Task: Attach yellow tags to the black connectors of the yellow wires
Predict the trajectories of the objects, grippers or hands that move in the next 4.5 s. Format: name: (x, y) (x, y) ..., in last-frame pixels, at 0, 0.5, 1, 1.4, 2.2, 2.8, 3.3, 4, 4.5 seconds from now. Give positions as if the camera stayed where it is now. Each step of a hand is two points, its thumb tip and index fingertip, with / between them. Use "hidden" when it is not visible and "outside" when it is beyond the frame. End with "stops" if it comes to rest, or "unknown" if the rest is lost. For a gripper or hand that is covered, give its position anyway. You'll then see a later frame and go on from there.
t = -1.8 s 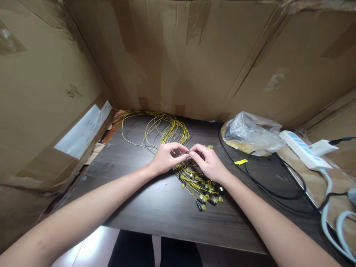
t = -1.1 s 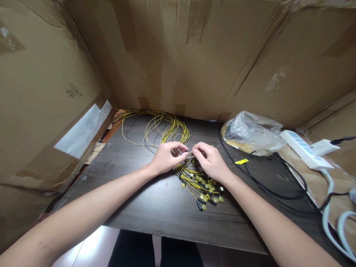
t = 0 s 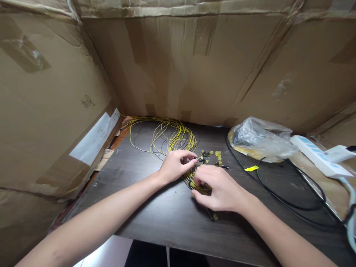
small yellow tag: hidden hidden (218, 153) (218, 153) (199, 158) (198, 158) hidden hidden hidden
left hand: (196, 161)/(197, 159) (204, 178)/(208, 178) (199, 166)/(202, 165) (197, 158)/(197, 155) (197, 159)/(199, 156) stops
right hand: (195, 191)/(201, 191) (233, 146)/(239, 153) (213, 152)/(210, 149) (213, 151)/(211, 152) (201, 158)/(198, 159) (200, 158)/(196, 158) (199, 158)/(200, 165) (200, 157)/(202, 166) (199, 159)/(201, 163)

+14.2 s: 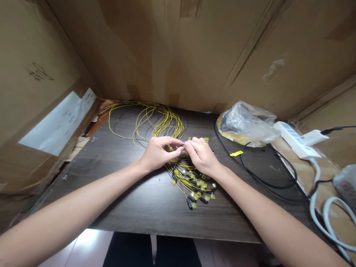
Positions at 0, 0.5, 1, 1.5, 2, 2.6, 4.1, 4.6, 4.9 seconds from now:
right hand: (184, 143)/(188, 155) (185, 144)/(190, 157) (185, 144)/(188, 156) (186, 143)/(188, 153) (186, 143)/(190, 155) (185, 142)/(189, 154) (185, 143)/(188, 153) (184, 146)/(184, 148) (184, 147)/(184, 146)

